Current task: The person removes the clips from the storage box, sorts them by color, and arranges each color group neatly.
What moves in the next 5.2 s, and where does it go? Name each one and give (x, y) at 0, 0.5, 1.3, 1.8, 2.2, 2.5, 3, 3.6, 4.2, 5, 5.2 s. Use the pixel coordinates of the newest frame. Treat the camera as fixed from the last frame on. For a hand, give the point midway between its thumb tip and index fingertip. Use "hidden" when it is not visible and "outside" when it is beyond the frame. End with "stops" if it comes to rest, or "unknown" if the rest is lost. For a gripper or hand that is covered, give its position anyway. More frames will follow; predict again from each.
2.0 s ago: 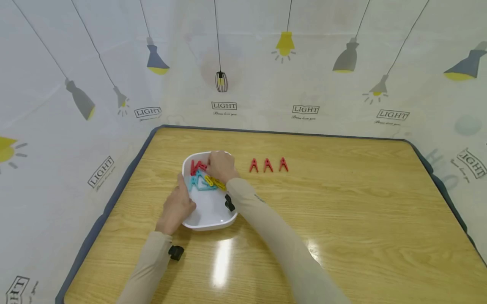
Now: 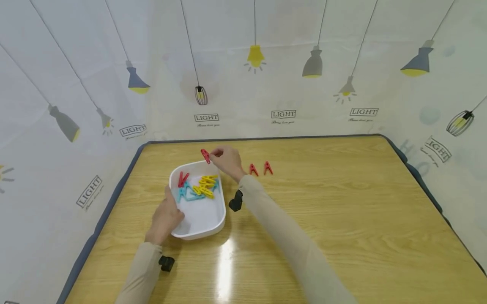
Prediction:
red plastic clip: (205, 156) (215, 154) (232, 157) (243, 158) (256, 155) (264, 156) (277, 160) (280, 165) stops
right hand: (213, 156) (221, 155) (238, 158) (247, 159) (260, 157) (267, 158) (279, 162) (282, 168) (284, 161) (280, 156) (275, 154)

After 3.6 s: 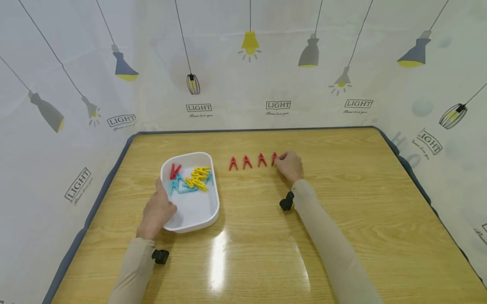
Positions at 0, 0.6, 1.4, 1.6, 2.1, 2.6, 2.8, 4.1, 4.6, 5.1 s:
right hand: (277, 160) (279, 154) (274, 148) (270, 147) (255, 143) (244, 141) (239, 141) (197, 150) (185, 158) (178, 165)

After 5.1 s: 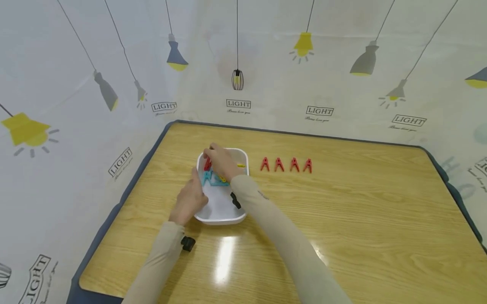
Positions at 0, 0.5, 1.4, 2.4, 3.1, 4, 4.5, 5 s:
red plastic clip: (208, 165) (208, 165) (207, 161) (219, 145) (246, 144) (281, 155) (298, 156) (317, 160)
right hand: (213, 159) (214, 158) (216, 159) (226, 148) (252, 147) (284, 158) (301, 159) (317, 164)

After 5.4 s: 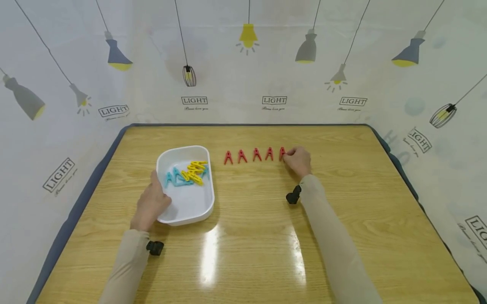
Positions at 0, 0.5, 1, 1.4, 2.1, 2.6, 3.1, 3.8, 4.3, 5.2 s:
right hand: (284, 156) (283, 156) (285, 149) (277, 142) (253, 133) (231, 136) (208, 141) (182, 158) (186, 174) (189, 168)

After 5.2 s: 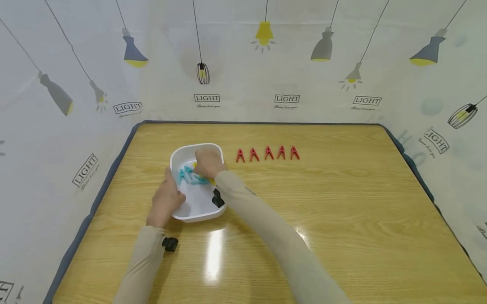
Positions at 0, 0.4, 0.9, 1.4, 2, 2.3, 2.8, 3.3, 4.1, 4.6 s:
yellow plastic clip: (195, 165) (193, 162) (200, 152) (206, 149) (220, 148) (229, 149) (242, 165) (241, 169) stops
right hand: (202, 166) (202, 163) (208, 151) (213, 147) (227, 147) (235, 150) (247, 163) (247, 169) (245, 165) (243, 153)

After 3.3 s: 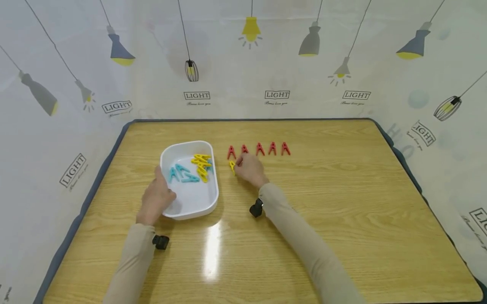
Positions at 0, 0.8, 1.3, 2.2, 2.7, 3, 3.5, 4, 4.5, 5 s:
yellow plastic clip: (202, 174) (202, 174) (202, 174) (202, 174) (202, 174) (202, 174) (202, 174) (200, 179) (186, 162) (183, 153)
right hand: (238, 166) (236, 162) (233, 150) (207, 142) (199, 152) (199, 160) (199, 165) (201, 165) (198, 161) (195, 155)

